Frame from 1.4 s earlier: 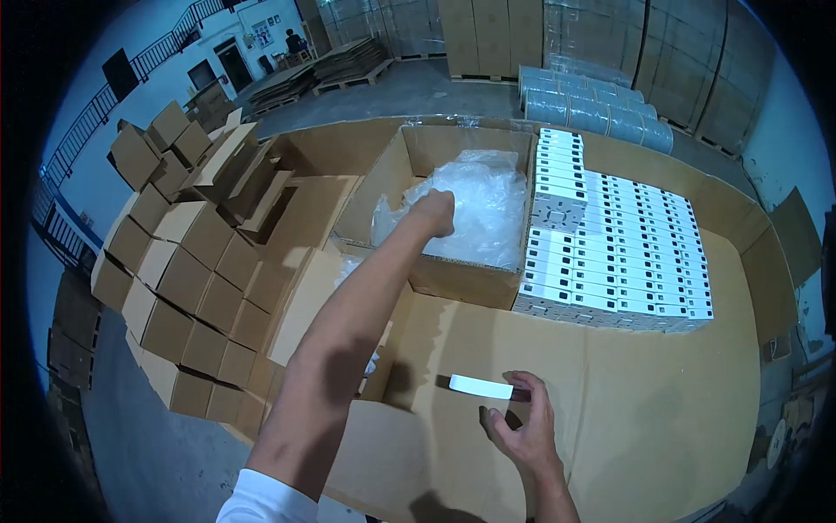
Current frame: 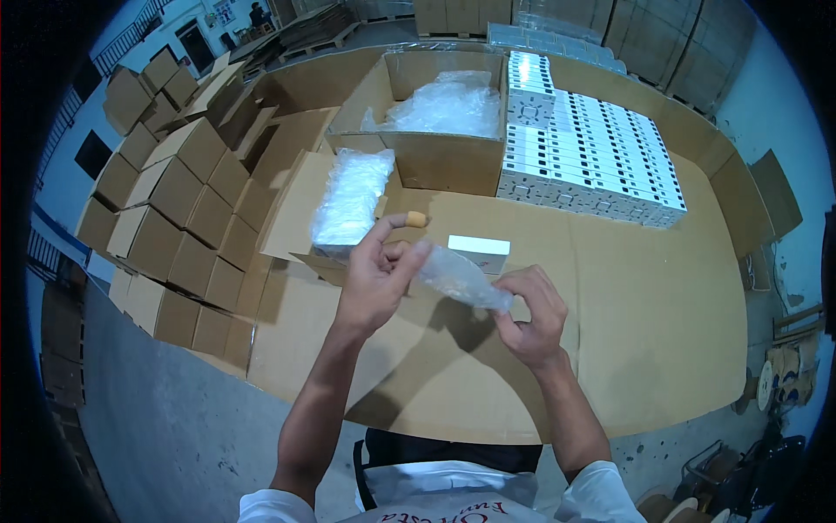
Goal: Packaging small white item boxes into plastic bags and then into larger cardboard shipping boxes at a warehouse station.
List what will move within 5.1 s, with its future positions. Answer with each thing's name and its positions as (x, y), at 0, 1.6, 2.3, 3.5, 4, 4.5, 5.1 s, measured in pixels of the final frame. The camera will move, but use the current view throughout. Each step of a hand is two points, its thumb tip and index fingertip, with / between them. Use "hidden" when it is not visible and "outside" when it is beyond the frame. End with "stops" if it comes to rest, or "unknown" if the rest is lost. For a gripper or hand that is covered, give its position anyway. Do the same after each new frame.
small white box with logo: (478, 252) (478, 252) (478, 252) (478, 252) (499, 235) (490, 246) (472, 276)
clear plastic bag: (457, 277) (455, 338) (441, 345) (467, 315) (462, 307) (456, 309) (452, 319)
left hand: (430, 255)/(414, 220) (437, 306)/(435, 282) (433, 292)/(438, 281) (455, 327)/(459, 285) (455, 317)/(453, 277) (450, 318)/(448, 275) (447, 317)/(447, 277)
right hand: (489, 303)/(497, 285) (474, 315)/(478, 311) (480, 325)/(486, 328) (504, 260)/(506, 232) (522, 250)/(533, 239) (516, 259)/(526, 251) (498, 275)/(507, 263)

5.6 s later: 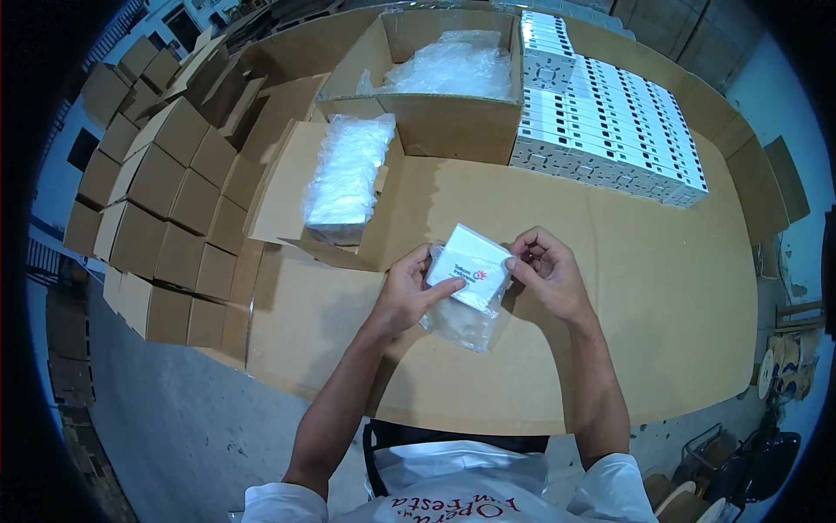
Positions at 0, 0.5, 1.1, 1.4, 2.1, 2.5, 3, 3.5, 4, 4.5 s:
small white box with logo: (470, 267) (501, 231) (492, 251) (484, 258) (487, 249) (495, 258) (489, 247) (488, 261) stops
clear plastic bag: (464, 307) (493, 268) (488, 262) (481, 258) (486, 246) (492, 261) (487, 259) (489, 256) (489, 249) (489, 260)
left hand: (463, 284)/(458, 254) (474, 244)/(463, 216) (451, 236)/(442, 207) (444, 232)/(436, 203) (446, 234)/(439, 202) (474, 268)/(476, 244) (467, 279)/(476, 263) (461, 246)/(470, 252) (450, 230)/(468, 237) (472, 269)/(475, 244)
right hand: (504, 265)/(514, 251) (517, 245)/(518, 230) (515, 248)/(509, 237) (518, 240)/(505, 235) (530, 240)/(519, 230) (515, 271)/(506, 250) (515, 280)/(497, 269) (511, 257)/(504, 238) (512, 259)/(501, 240) (509, 268)/(507, 247)

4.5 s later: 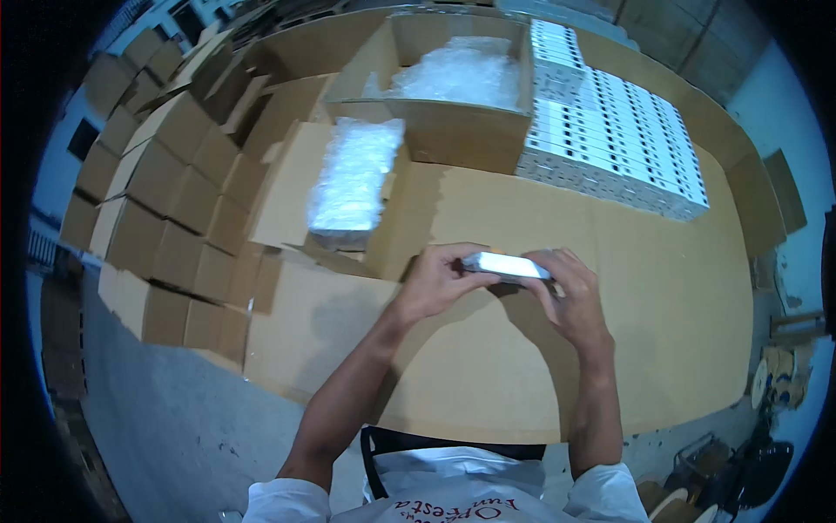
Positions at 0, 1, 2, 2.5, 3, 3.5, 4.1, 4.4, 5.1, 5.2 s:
small white box with logo: (506, 267) (381, 219) (338, 253) (339, 259) (336, 242) stops
clear plastic bag: (506, 267) (379, 214) (335, 249) (339, 256) (337, 240) stops
small white box with logo: (558, 81) (558, 81) (558, 81) (558, 81) (558, 81) (558, 81) (569, 68) (571, 86) (573, 172) (549, 199)
left hand: (492, 277)/(496, 251) (472, 260)/(469, 229) (472, 274)/(469, 238) (477, 276)/(475, 243) (497, 267)/(498, 232) (514, 244)/(517, 217) (518, 241)/(520, 214) (517, 242)/(519, 214) (502, 241)/(492, 205) (497, 232)/(484, 199)
right hand: (530, 279)/(530, 257) (374, 214)/(373, 198) (349, 246)/(341, 230) (328, 254)/(338, 247) (353, 248)/(348, 214) (563, 85)/(561, 58) (598, 78)/(600, 51) (589, 86)/(590, 61) (582, 184)/(585, 162) (566, 210)/(569, 188)

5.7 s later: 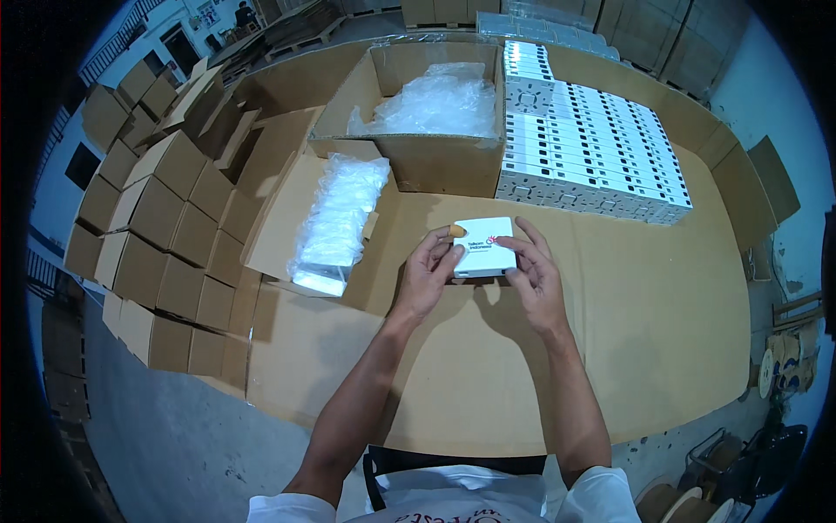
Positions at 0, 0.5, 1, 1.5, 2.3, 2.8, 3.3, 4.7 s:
clear plastic bag: hidden hidden hidden hidden hidden hidden (452, 84) (481, 299)
left hand: (458, 249)/(460, 230) (470, 264)/(448, 213) (470, 265)/(451, 220) (464, 264)/(439, 221) (469, 86)/(461, 73) (458, 111)/(464, 98) (446, 79)/(452, 77) (450, 323)/(439, 294)
right hand: (506, 266)/(506, 247) (513, 267)/(525, 231) (509, 269)/(515, 237) (499, 276)/(509, 236) (506, 250)/(509, 233) (501, 257)/(512, 225) (496, 271)/(513, 224) (516, 306)/(518, 291)

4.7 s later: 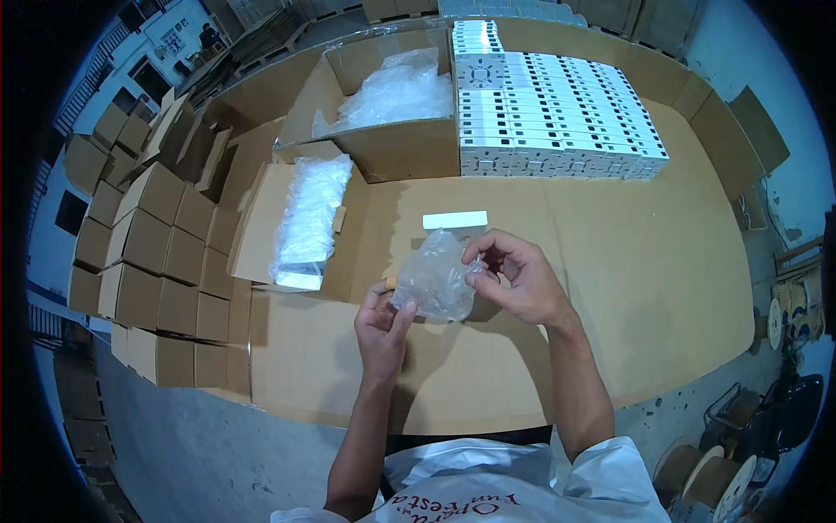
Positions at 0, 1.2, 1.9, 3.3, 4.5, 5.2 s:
small white box with logo: (455, 224) (455, 224) (455, 224) (451, 232) (461, 241) (438, 262)
clear plastic bag: (436, 277) (429, 318) (429, 322) (438, 295) (425, 289) (426, 292)
left hand: (412, 305)/(400, 278) (419, 285)/(421, 255) (420, 294)/(416, 273) (419, 306)/(419, 272) (410, 294)/(409, 264) (417, 276)/(422, 260)
right hand: (469, 279)/(468, 264) (448, 293)/(444, 277) (443, 294)/(451, 300) (470, 239)/(469, 223) (489, 223)/(496, 225) (459, 244)/(469, 239)

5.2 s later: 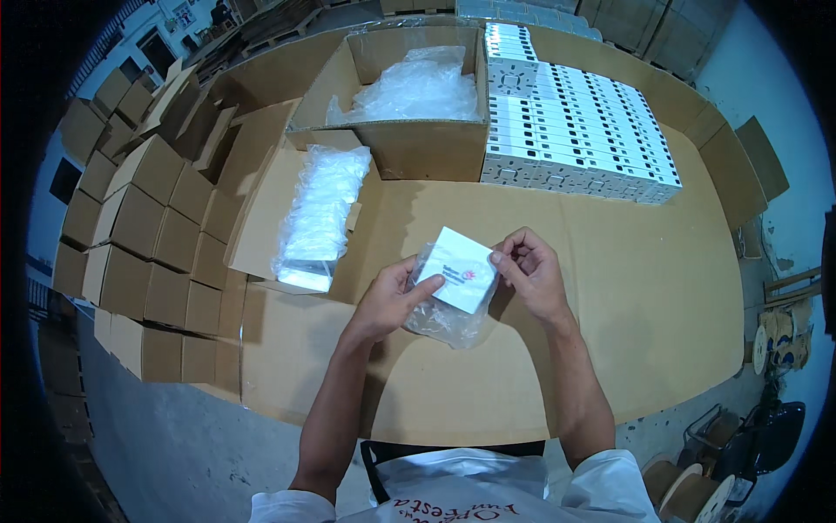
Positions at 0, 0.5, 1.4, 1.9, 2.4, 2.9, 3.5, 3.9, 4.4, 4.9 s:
small white box with logo: (460, 269) (458, 260) (458, 271) (462, 260) (457, 267) (460, 276) (455, 269) (471, 268) (454, 292) (310, 239)
clear plastic bag: (452, 303) (458, 289) (458, 269) (462, 257) (459, 279) (460, 270) (455, 262) (471, 267) (456, 291) (319, 231)
left hand: (444, 286)/(447, 268) (438, 266)/(442, 253) (422, 257)/(424, 238) (445, 269)/(439, 238) (434, 292)/(446, 279) (432, 263)/(442, 268) (419, 246)/(439, 257) (435, 253)/(444, 242) (444, 306)/(436, 271) (429, 300)/(420, 275)
right hand: (493, 256)/(502, 251) (484, 259)/(488, 254) (497, 254)/(495, 247) (479, 267)/(482, 234) (490, 293)/(473, 279) (479, 273)/(468, 266) (491, 272)/(470, 260) (484, 279)/(482, 257) (476, 301)/(475, 285) (340, 258)/(342, 240)

